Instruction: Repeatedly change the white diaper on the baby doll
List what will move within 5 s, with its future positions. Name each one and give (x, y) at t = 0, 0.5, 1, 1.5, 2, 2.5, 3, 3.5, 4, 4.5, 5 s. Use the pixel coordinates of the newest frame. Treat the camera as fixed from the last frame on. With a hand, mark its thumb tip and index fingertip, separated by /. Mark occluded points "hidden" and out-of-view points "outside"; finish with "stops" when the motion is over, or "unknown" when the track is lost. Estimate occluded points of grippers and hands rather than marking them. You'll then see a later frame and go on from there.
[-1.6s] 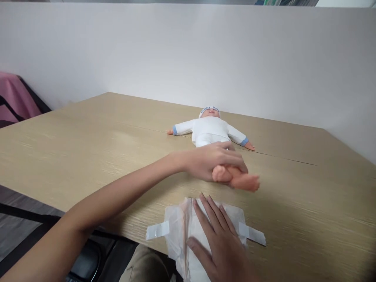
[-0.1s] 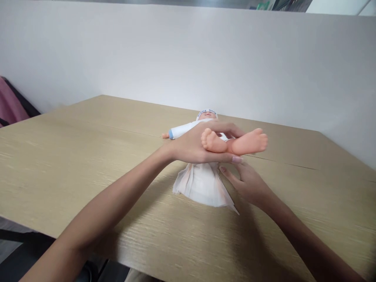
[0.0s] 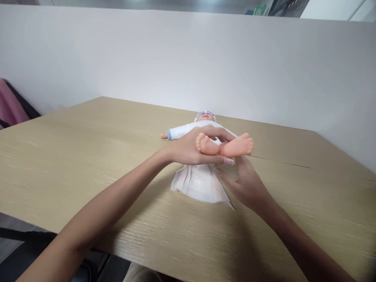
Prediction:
baby doll in white outfit: (206, 139) (210, 148) (205, 150) (206, 150) (206, 150) (205, 148) (203, 168) stops
white diaper with orange print: (201, 180) (201, 180) (201, 180) (201, 180) (206, 157) (204, 146) (204, 167) (204, 167) (203, 170) stops
left hand: (234, 166)/(238, 150) (183, 183)/(194, 175) (168, 183)/(188, 183) (184, 197)/(191, 178) (193, 145)/(191, 148) (199, 128)/(194, 133) (197, 144)/(193, 152) (197, 126)/(194, 133) (231, 170)/(223, 158) (230, 173)/(224, 156) (224, 171)/(224, 157)
right hand: (219, 166)/(219, 151) (234, 185)/(219, 177) (232, 188)/(216, 188) (215, 206)/(212, 177) (226, 153)/(222, 157) (216, 131)/(214, 139) (219, 150)/(218, 155) (233, 170)/(236, 171) (232, 173)/(241, 176) (236, 170)/(241, 179) (217, 154)/(220, 160)

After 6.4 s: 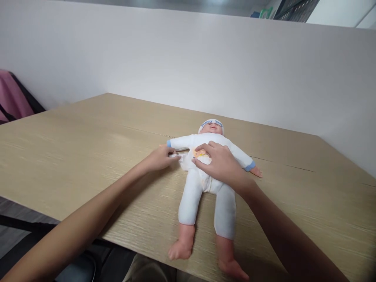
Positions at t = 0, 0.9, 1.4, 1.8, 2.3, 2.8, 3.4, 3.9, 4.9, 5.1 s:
left hand: (181, 156)/(172, 161) (200, 147)/(197, 146) (200, 157)/(197, 156) (205, 193)/(197, 188) (204, 184)/(196, 186) (204, 184)/(197, 182) (203, 179)/(192, 168) (206, 181)/(199, 180) (189, 173)/(189, 167) (184, 153)/(180, 140)
right hand: (194, 158)/(195, 153) (204, 148)/(199, 141) (217, 164)/(211, 166) (219, 196)/(218, 191) (213, 194)/(212, 188) (212, 192)/(215, 185) (221, 185)/(223, 184) (216, 185)/(218, 186) (245, 187)/(243, 180) (243, 163)/(247, 154)

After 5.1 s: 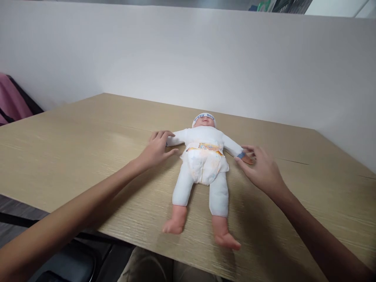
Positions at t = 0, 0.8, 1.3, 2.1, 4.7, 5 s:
baby doll in white outfit: (203, 161) (242, 254) outside outside outside outside
white diaper with orange print: (203, 164) outside outside outside (199, 274) outside
left hand: (179, 149)/(175, 137) (176, 241)/(163, 221) outside outside unknown
right hand: (236, 157)/(241, 148) (261, 205)/(246, 177) outside outside outside/(228, 277) outside

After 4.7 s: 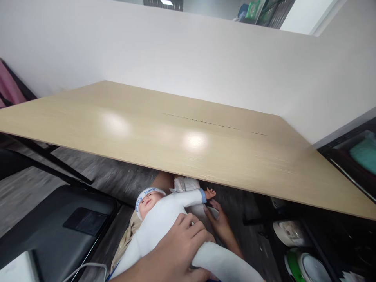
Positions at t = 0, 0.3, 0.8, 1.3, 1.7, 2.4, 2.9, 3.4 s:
baby doll in white outfit: (176, 235) (178, 238) (167, 237) (190, 227) (201, 191) (196, 149) (199, 127) (199, 124)
left hand: (213, 280)/(214, 247) outside/(217, 252) unknown
right hand: (206, 206)/(209, 199) (204, 205)/(205, 190) (176, 204)/(176, 198) (222, 195)/(215, 184) (228, 179)/(231, 173) (219, 140)/(222, 142) (215, 120)/(219, 121) (219, 122)/(221, 117)

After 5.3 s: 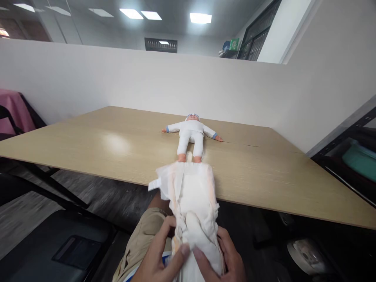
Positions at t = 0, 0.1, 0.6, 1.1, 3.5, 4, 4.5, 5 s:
baby doll in white outfit: (192, 133) (192, 133) (192, 133) (192, 133) (185, 120) (188, 119) (188, 118) (189, 123)
white diaper with orange print: (193, 211) (190, 207) (187, 212) (187, 194) hidden (189, 156) (188, 149) (187, 143)
left hand: (186, 248)/(185, 230) (185, 222)/(184, 214) (181, 211)/(176, 207) (164, 185)/(165, 183) (199, 127)/(202, 124) (199, 122)/(202, 119) (198, 120)/(201, 117) (200, 133)/(203, 128)
right hand: (196, 245)/(202, 229) (189, 226)/(195, 214) (193, 207)/(200, 186) (176, 182)/(179, 169) unknown

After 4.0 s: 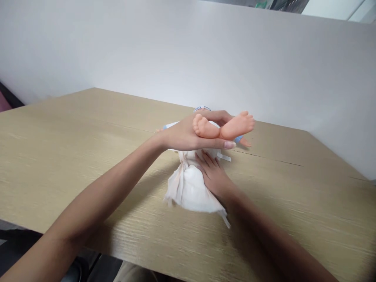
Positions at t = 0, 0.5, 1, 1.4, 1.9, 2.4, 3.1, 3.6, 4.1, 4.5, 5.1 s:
baby doll in white outfit: (204, 132) (205, 128) (206, 139) (205, 142) (204, 144) (204, 143) (204, 143) (203, 144) (201, 157) (205, 157) (201, 158)
white diaper with orange print: (197, 179) (196, 165) (197, 173) (197, 173) (197, 173) (197, 170) (203, 166) (204, 140) (203, 155) (206, 158) (204, 159)
left hand: (234, 148)/(238, 135) (232, 142)/(235, 131) (232, 170)/(236, 155) (172, 180)/(185, 172) (166, 180)/(186, 174) (161, 176)/(183, 175) (189, 164)/(185, 164) (200, 119)/(197, 126) (194, 131)/(187, 140) (217, 136)/(215, 135) (225, 158)/(224, 144)
right hand: (199, 167)/(195, 155) (200, 153)/(196, 148) (214, 160)/(219, 145) (228, 177)/(214, 174) (230, 180)/(213, 180) (212, 183)/(204, 175) (221, 166)/(214, 167) (217, 121)/(212, 128) (217, 140)/(218, 144) (231, 161)/(232, 161) (228, 164)/(234, 168)

